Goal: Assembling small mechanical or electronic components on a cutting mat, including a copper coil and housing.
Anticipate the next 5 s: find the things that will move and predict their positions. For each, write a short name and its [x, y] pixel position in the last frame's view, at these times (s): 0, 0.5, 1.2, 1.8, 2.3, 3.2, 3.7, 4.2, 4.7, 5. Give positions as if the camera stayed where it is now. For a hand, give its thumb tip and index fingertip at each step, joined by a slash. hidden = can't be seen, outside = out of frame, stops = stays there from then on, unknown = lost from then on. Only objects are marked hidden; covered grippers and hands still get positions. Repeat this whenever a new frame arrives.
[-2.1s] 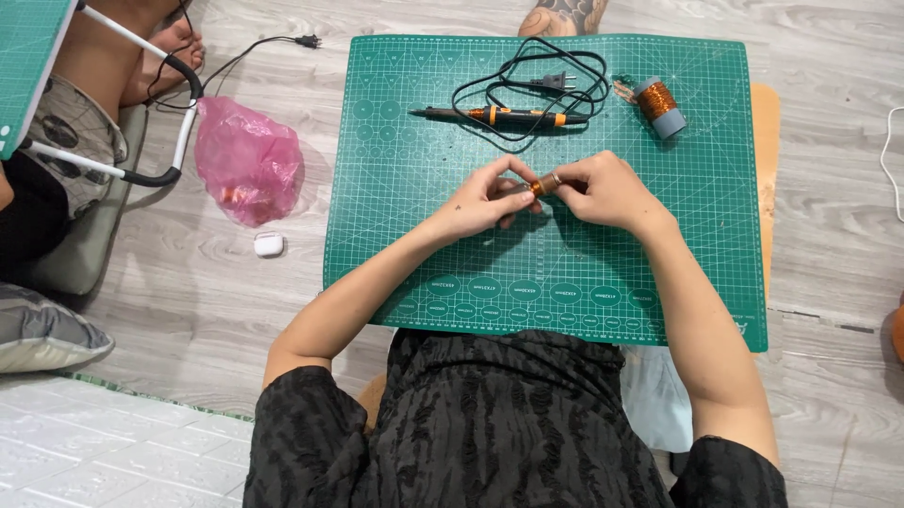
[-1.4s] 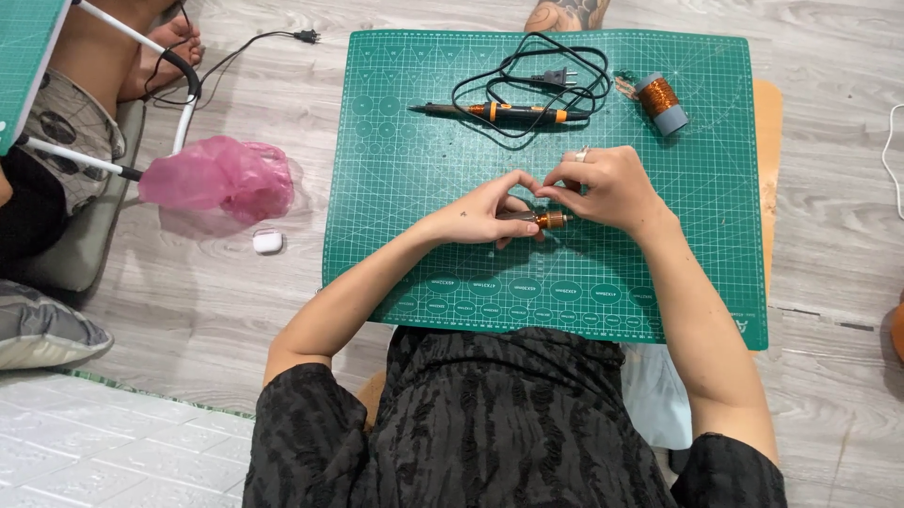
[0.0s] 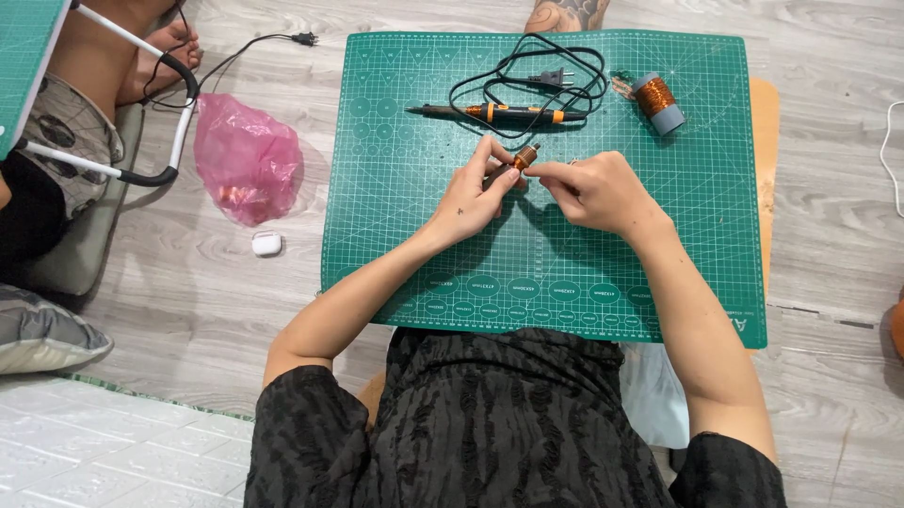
small motor armature with copper coil: [517, 164] [526, 177] [541, 216] [539, 215] [538, 216] [530, 188] [521, 174] [520, 163] [533, 187] [537, 211]
left hand: [512, 172]/[513, 163] [519, 182]/[511, 165] [534, 227]/[533, 192] [531, 228]/[536, 207] [531, 230]/[534, 208] [525, 197]/[525, 183] [519, 181]/[516, 171] [518, 173]/[514, 158] [525, 196]/[525, 164] [529, 221]/[534, 182]
right hand: [553, 169]/[536, 176] [563, 177]/[540, 189] [542, 190]/[574, 192] [542, 179]/[563, 179] [542, 180]/[561, 182] [544, 176]/[556, 183] [543, 182]/[543, 188] [560, 176]/[535, 186] [559, 183]/[553, 198] [541, 187]/[549, 190]

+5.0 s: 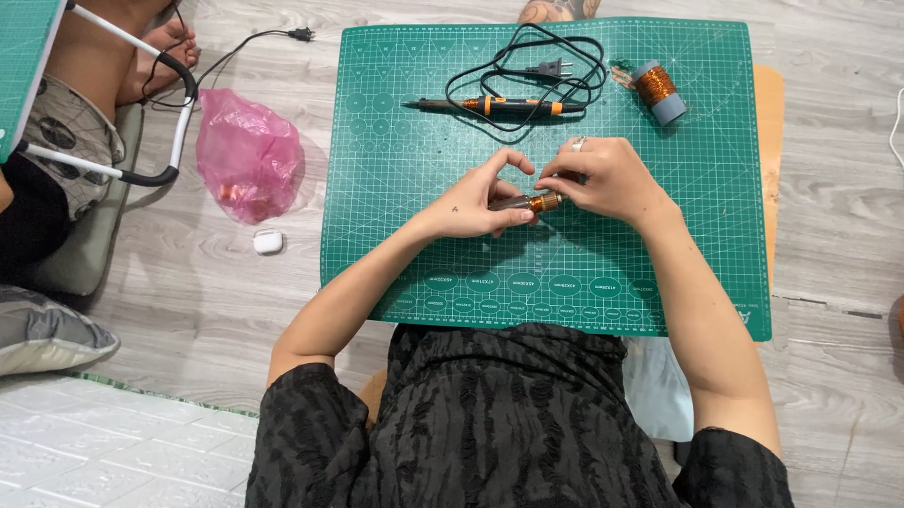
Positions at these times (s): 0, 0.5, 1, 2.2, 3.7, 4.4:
small motor armature with copper coil: [535, 203] [530, 209] [530, 201] [515, 155] [541, 211] [539, 222]
left hand: [527, 214]/[531, 174] [521, 224]/[529, 204] [522, 216]/[529, 192] [513, 167]/[509, 146] [530, 202]/[541, 174] [531, 220]/[538, 211]
right hand: [539, 179]/[547, 181] [531, 171]/[559, 180] [534, 168]/[560, 174] [558, 166]/[531, 180] [549, 189]/[550, 185] [534, 198]/[559, 188]

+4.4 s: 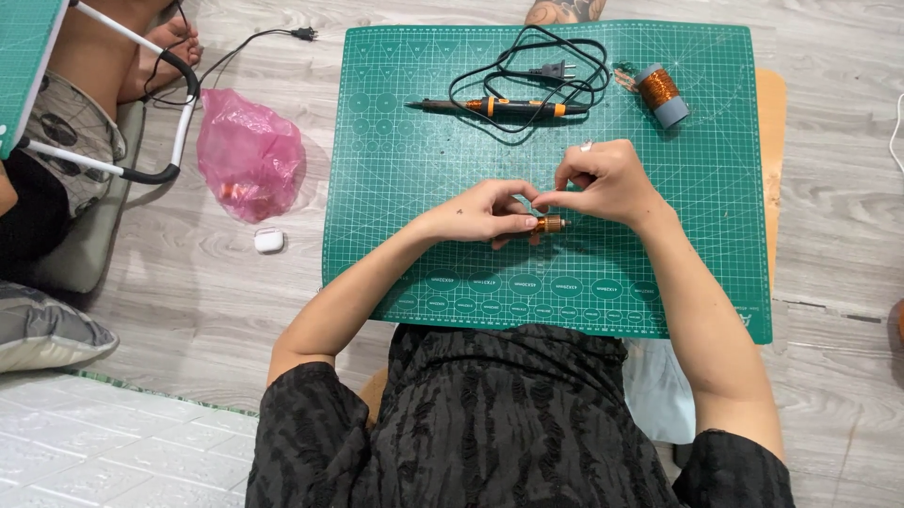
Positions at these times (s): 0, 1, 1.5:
small motor armature with copper coil: [541, 223] [536, 195] [534, 191]
left hand: [534, 221]/[540, 213] [530, 195]/[533, 186] [525, 191]/[531, 184]
right hand: [537, 199]/[562, 189] [551, 168]/[569, 175] [556, 169]/[569, 175]

